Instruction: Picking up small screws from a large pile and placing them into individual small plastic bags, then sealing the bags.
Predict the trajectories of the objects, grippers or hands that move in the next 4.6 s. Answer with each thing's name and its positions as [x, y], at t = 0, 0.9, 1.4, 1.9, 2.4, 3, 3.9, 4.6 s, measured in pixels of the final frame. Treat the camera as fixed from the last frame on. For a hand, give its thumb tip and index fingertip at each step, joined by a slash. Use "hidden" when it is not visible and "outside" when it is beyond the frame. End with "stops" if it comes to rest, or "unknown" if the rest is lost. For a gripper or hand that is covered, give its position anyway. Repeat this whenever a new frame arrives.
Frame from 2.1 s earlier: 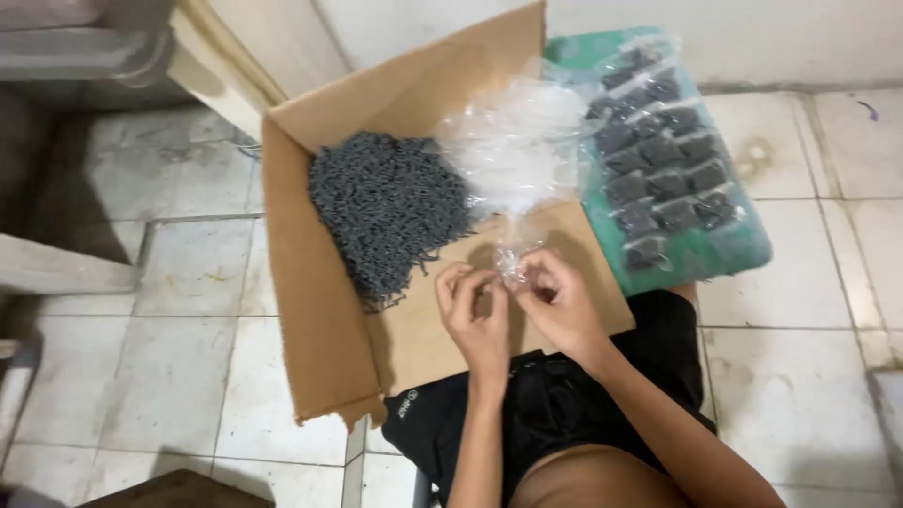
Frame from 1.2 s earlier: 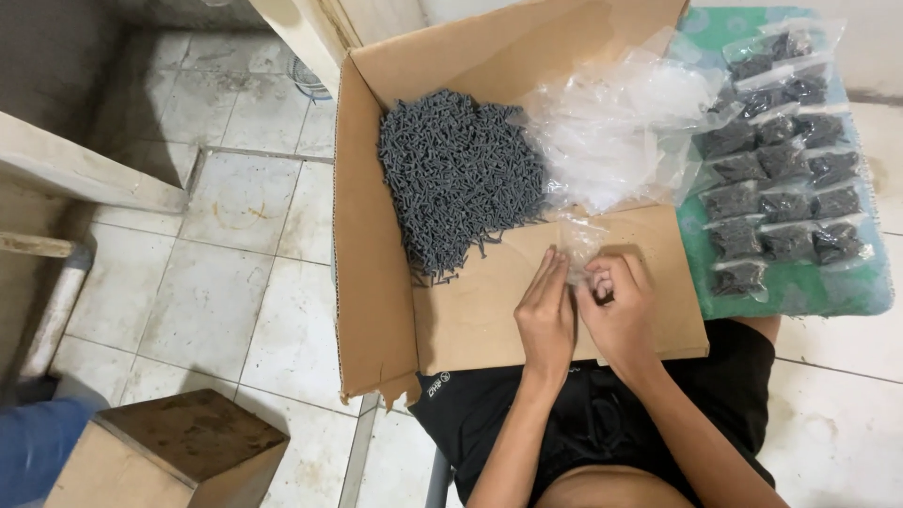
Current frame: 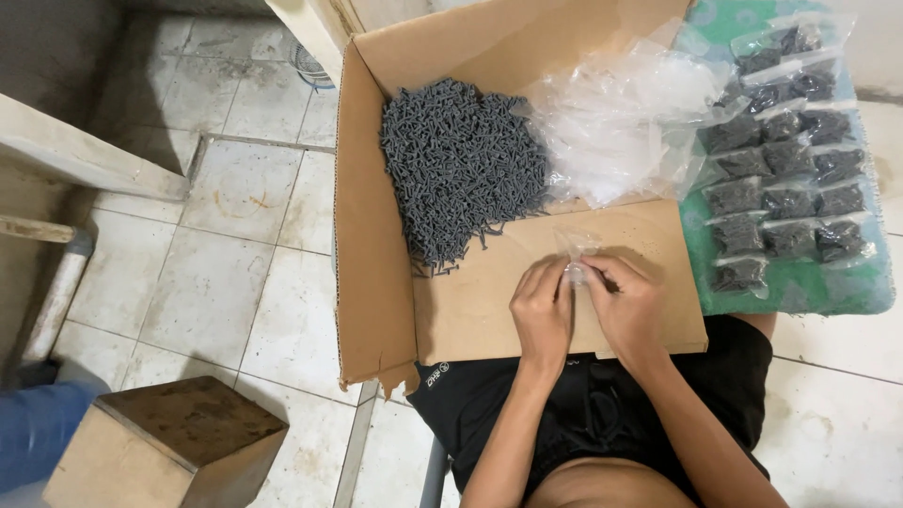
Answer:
small clear plastic bag: [576, 258] [575, 260] [581, 269] [569, 269] [573, 265] [576, 266] [576, 255] [547, 267]
left hand: [568, 270]/[570, 258] [563, 272]/[570, 257] [563, 277]/[570, 258] [558, 276]/[566, 265] [565, 277]/[563, 249] [569, 274]/[564, 249] [563, 286]/[557, 229] [560, 275]/[570, 248]
right hand: [582, 265]/[580, 258] [590, 260]/[584, 254] [599, 275]/[602, 284] [586, 263]/[582, 259] [594, 266]/[582, 242] [588, 266]/[586, 256] [596, 267]/[592, 251] [560, 275]/[557, 271]

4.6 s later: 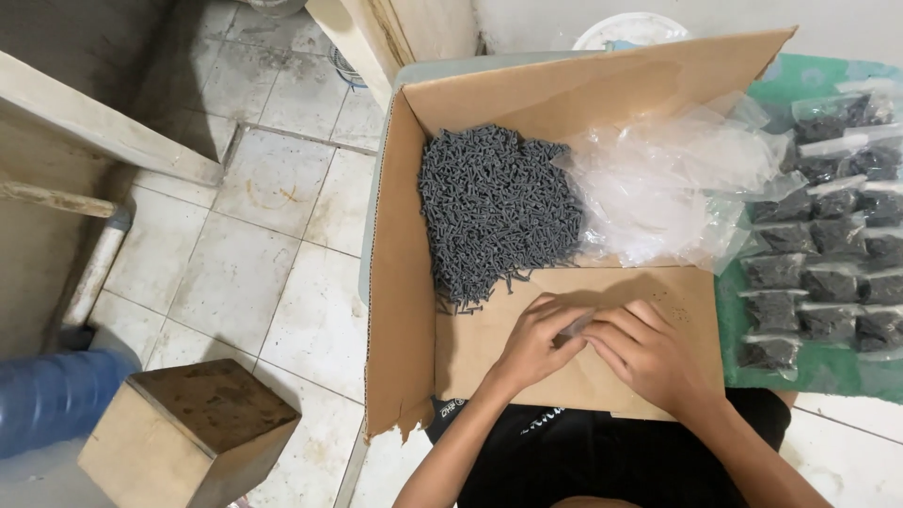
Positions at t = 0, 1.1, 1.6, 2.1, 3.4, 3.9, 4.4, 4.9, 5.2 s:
small clear plastic bag: [574, 326] [578, 337] [562, 327] [550, 292] [555, 283] stops
small dark gray screw: hidden hidden hidden hidden hidden [574, 252] [580, 247] [571, 274] [560, 282]
left hand: [587, 333]/[600, 309] [606, 361]/[598, 329] [580, 343]/[582, 304] [570, 308]/[559, 272] [559, 300]/[561, 265] stops
right hand: [587, 337]/[584, 332] [577, 275]/[568, 265] [553, 255]/[556, 253] [569, 256]/[558, 253] [562, 281]/[561, 281] [575, 250]/[580, 242] [584, 246]/[583, 242] [571, 272]/[569, 272] [566, 277]/[564, 280]

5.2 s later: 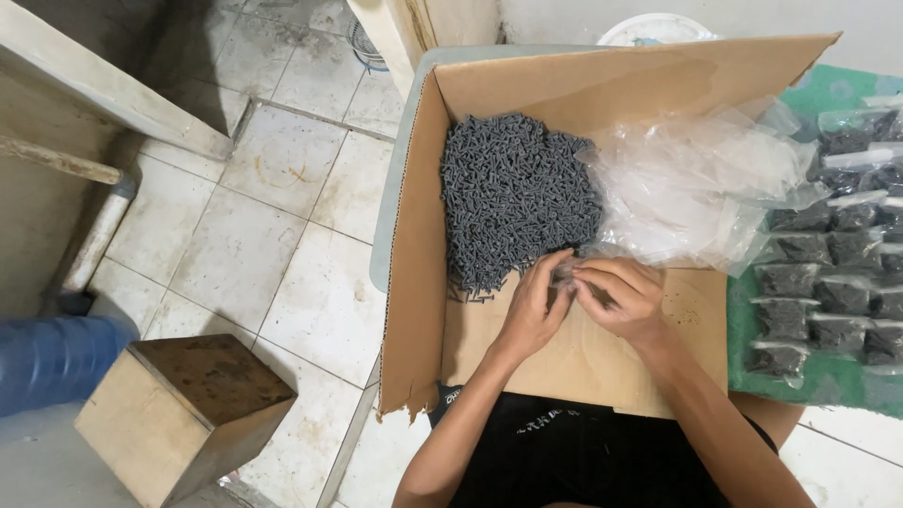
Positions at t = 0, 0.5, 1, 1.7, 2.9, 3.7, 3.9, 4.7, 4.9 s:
small dark gray screw: hidden hidden hidden hidden [575, 225] [589, 255] [588, 256] hidden hidden
right hand: [578, 270]/[576, 273] [561, 286]/[563, 282] [562, 285]/[563, 291] [563, 286]/[560, 293] [571, 228]/[575, 225] [593, 251]/[593, 250] [593, 252]/[592, 253] [567, 285]/[566, 285] [562, 290]/[555, 287]

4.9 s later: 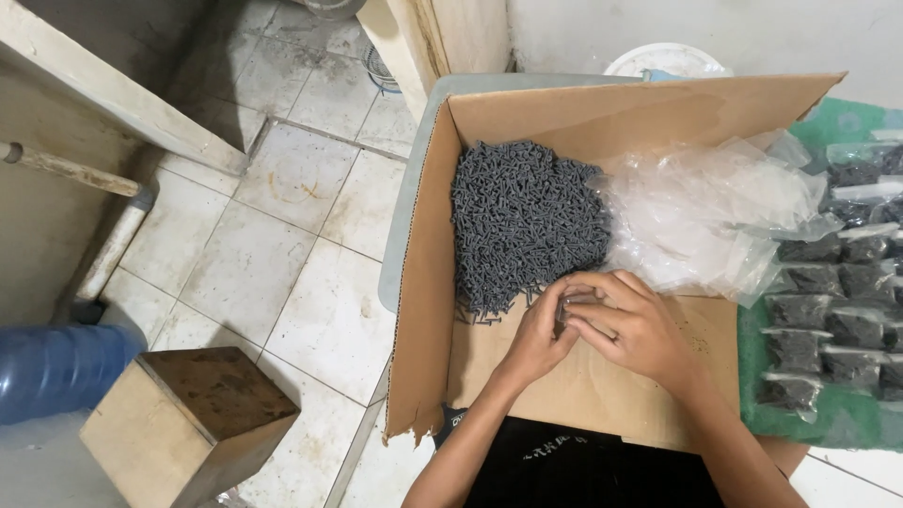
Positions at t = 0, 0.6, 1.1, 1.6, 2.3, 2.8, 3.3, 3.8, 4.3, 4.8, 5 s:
small dark gray screw: hidden hidden hidden [592, 265] [601, 282] [583, 304] [574, 308] hidden hidden hidden hidden
left hand: [584, 324]/[582, 275] [575, 328]/[580, 274] [577, 327]/[584, 280] [569, 318]/[577, 290] stops
right hand: [571, 314]/[563, 311] [588, 323]/[581, 321] [604, 295]/[595, 284] [596, 271]/[591, 263] [605, 280]/[603, 279] [590, 299]/[591, 302] [585, 310]/[588, 306] [604, 268]/[605, 247] [596, 267]/[601, 246] [596, 266]/[599, 251] [599, 266]/[599, 258]

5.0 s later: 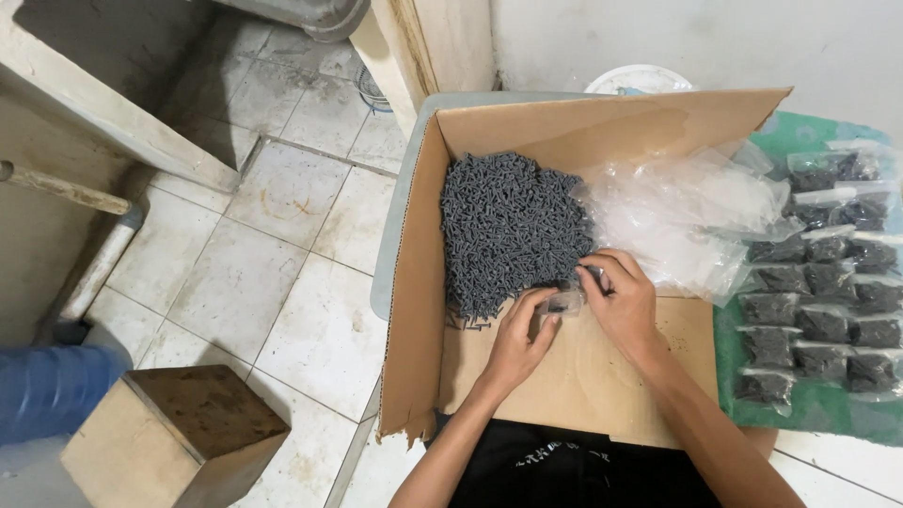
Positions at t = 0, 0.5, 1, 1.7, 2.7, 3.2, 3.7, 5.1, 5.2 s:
small dark gray screw: [578, 265] [580, 274] [562, 303] hidden hidden hidden hidden hidden hidden
right hand: [580, 269]/[580, 261] [587, 275]/[578, 271] [572, 299]/[572, 302] [568, 302]/[567, 309] outside/[787, 447] unknown

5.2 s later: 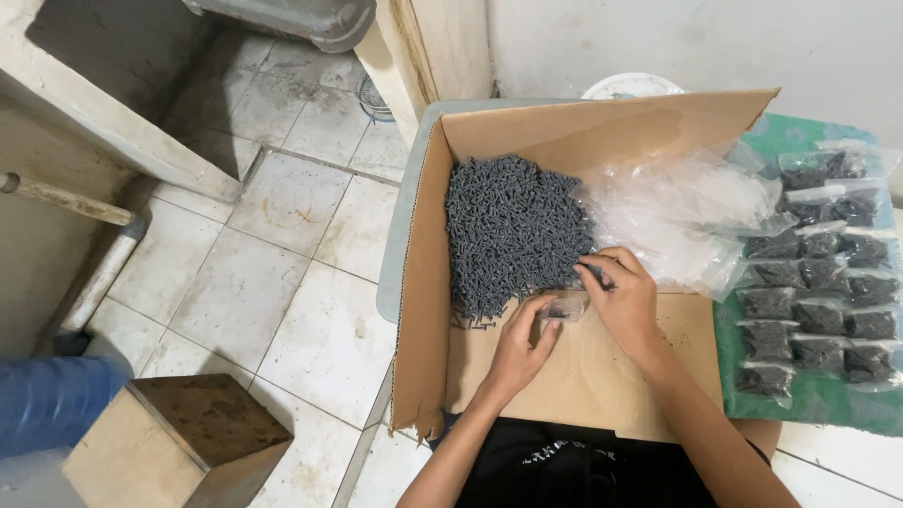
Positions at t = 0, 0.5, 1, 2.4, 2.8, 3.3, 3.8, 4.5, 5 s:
small dark gray screw: [577, 262] [585, 270] [578, 314] hidden hidden hidden hidden hidden hidden
small dark gray screw: hidden hidden hidden hidden [569, 258] [569, 313] hidden hidden hidden
right hand: [578, 266]/[580, 260] [588, 275]/[593, 272] [585, 316]/[590, 304] [569, 265]/[566, 260] [573, 259]/[573, 257] [580, 315]/[575, 310] [562, 324]/[559, 321] [549, 332]/[553, 328] [550, 331]/[552, 330]

